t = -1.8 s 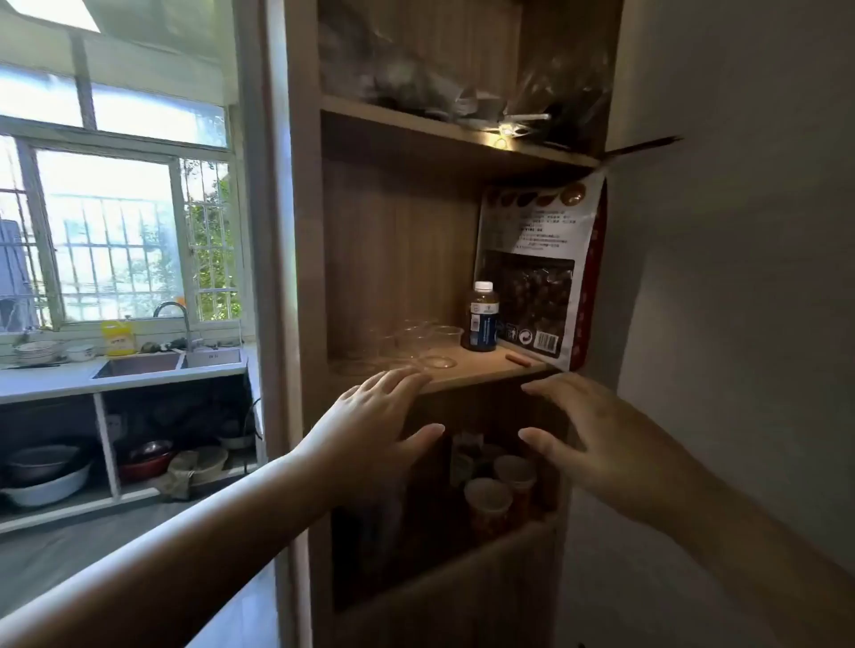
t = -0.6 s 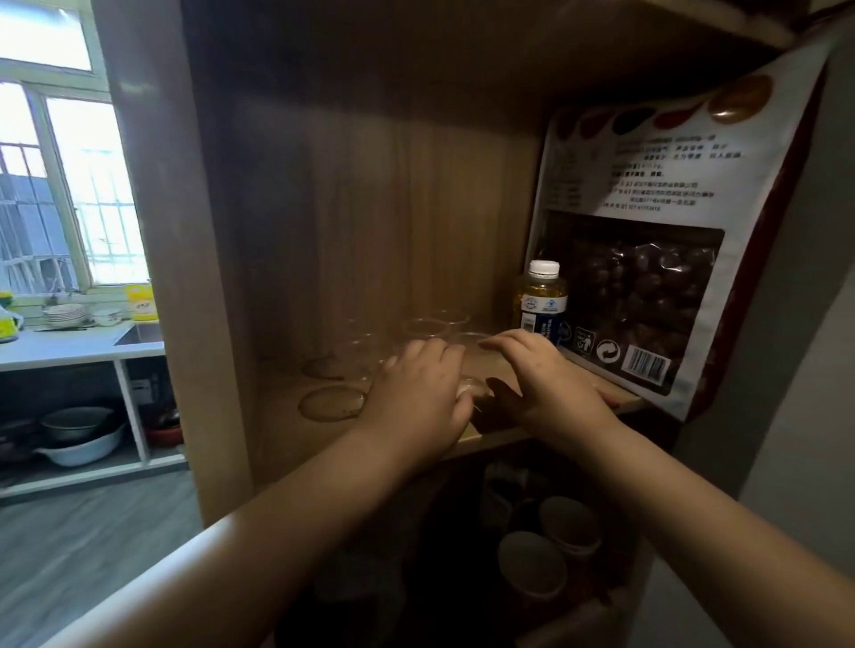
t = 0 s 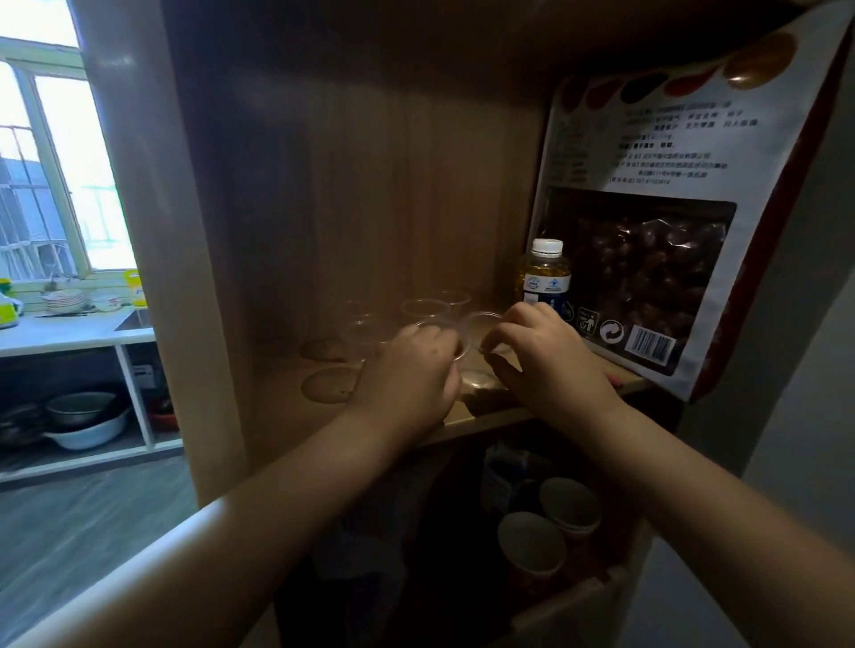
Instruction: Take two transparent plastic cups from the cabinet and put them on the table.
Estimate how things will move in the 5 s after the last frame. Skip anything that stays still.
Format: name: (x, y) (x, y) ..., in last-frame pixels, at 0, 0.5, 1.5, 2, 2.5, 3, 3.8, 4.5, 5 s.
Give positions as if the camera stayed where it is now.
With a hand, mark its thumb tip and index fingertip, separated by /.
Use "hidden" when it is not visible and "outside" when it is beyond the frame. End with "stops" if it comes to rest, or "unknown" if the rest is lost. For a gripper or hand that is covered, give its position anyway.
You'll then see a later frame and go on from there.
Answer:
transparent plastic cup: (438, 350) (460, 464) hidden hidden hidden hidden hidden hidden hidden
transparent plastic cup: (482, 343) (521, 388) hidden hidden hidden hidden hidden hidden hidden
left hand: (461, 356)/(464, 350) (470, 446)/(456, 433) unknown
right hand: (488, 358)/(483, 347) (554, 428)/(551, 414) unknown

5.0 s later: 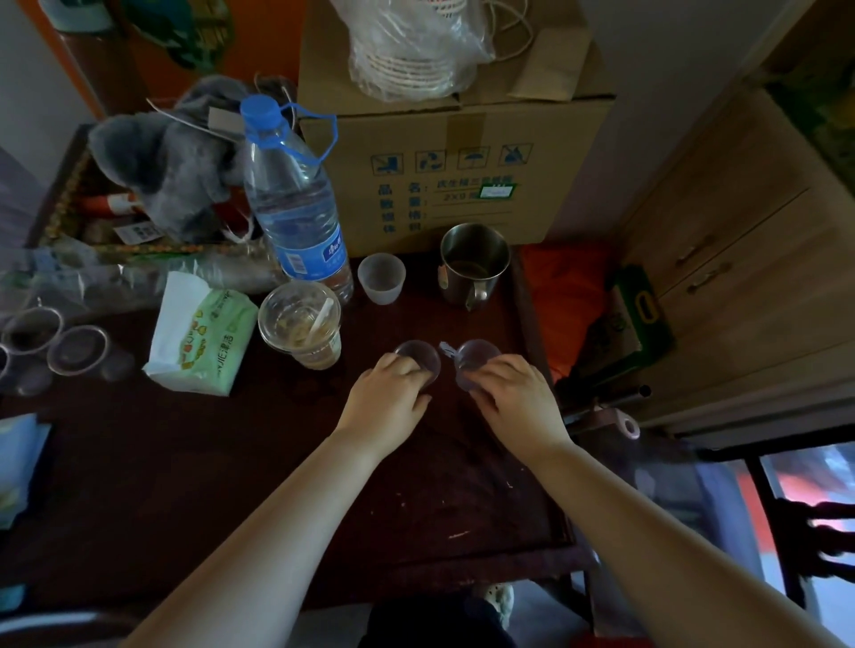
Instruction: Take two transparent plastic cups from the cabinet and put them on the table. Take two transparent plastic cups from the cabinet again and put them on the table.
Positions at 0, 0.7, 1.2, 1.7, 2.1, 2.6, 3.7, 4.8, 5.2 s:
left hand: (431, 392)/(431, 369) outside unknown
right hand: (477, 391)/(469, 375) outside unknown

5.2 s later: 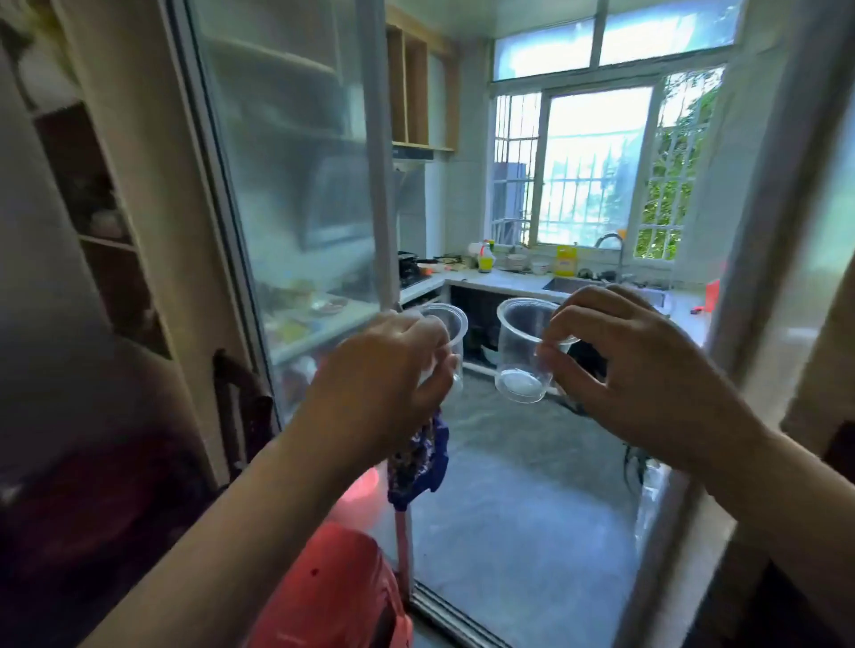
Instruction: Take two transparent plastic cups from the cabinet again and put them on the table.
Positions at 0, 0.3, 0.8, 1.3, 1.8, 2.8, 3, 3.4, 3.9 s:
transparent plastic cup: (442, 345) (74, 392) outside outside outside outside outside outside outside
transparent plastic cup: (526, 349) (230, 376) outside outside outside outside outside outside outside
left hand: (454, 355)/(439, 363) (80, 402)/(61, 415) outside outside outside outside outside outside outside
right hand: (541, 348)/(544, 355) (206, 373)/(210, 369) outside outside outside outside outside outside outside

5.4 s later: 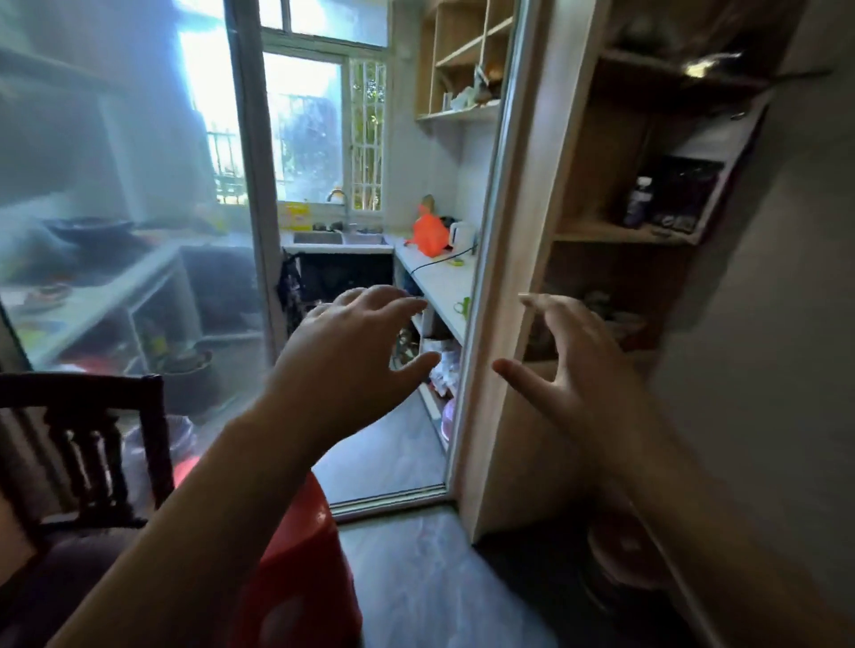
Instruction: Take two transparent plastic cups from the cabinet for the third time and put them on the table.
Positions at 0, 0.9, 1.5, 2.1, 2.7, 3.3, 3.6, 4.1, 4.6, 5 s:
transparent plastic cup: hidden hidden (546, 214) (546, 214) (545, 212) (563, 220) (539, 238) (426, 292) (295, 416) (44, 553)
transparent plastic cup: hidden (591, 212) (591, 212) (591, 212) (588, 209) (599, 217) (577, 223) (473, 267) (342, 357) (144, 415)
left hand: (446, 353)/(428, 301) (665, 243)/(657, 216) (618, 224)/(611, 205) (585, 211)/(577, 194) (577, 203)/(574, 204) (597, 212)/(596, 213) (579, 219)/(572, 223) (485, 271)/(480, 273) (359, 376)/(353, 379) (100, 501)/(102, 495)
right hand: (492, 359)/(513, 300) (697, 275)/(714, 243) (642, 241)/(640, 224) (607, 206)/(602, 194) (598, 209)/(591, 199) (616, 217)/(613, 208) (594, 216)/(596, 206) (494, 259)/(494, 251) (359, 348)/(348, 343) (175, 407)/(154, 415)

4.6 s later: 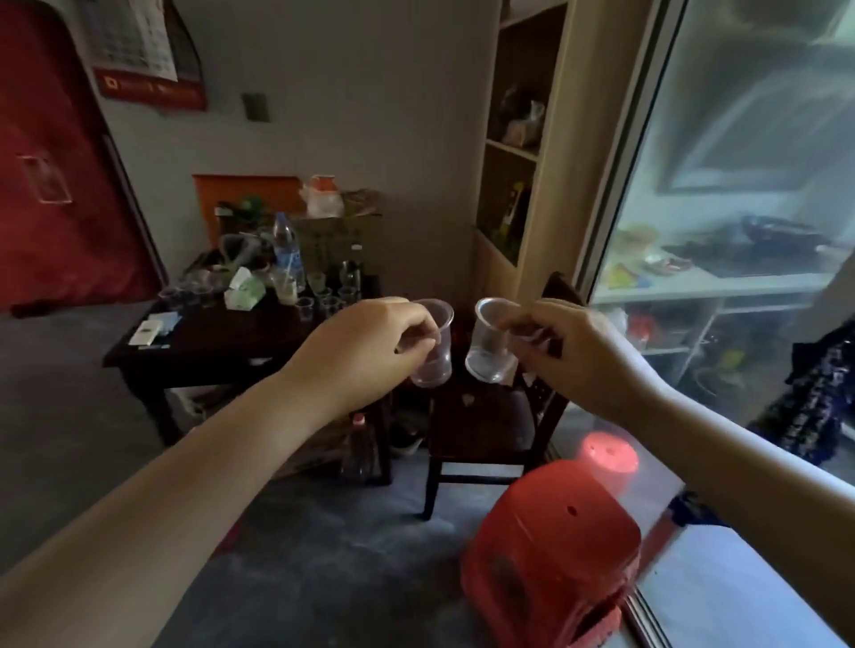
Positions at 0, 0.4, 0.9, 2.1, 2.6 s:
transparent plastic cup: (430, 342) (360, 300) (326, 284) (321, 310) (325, 320)
transparent plastic cup: (493, 339) (433, 286) (375, 277) (351, 296) (352, 310)
left hand: (433, 338)/(439, 342) (364, 290)/(372, 292) (326, 278)/(334, 275) (321, 299)/(325, 303) (326, 309)/(329, 313)
right hand: (510, 347)/(497, 328) (441, 294)/(431, 288) (379, 281)/(372, 279) (351, 296)/(345, 294) (352, 307)/(346, 306)

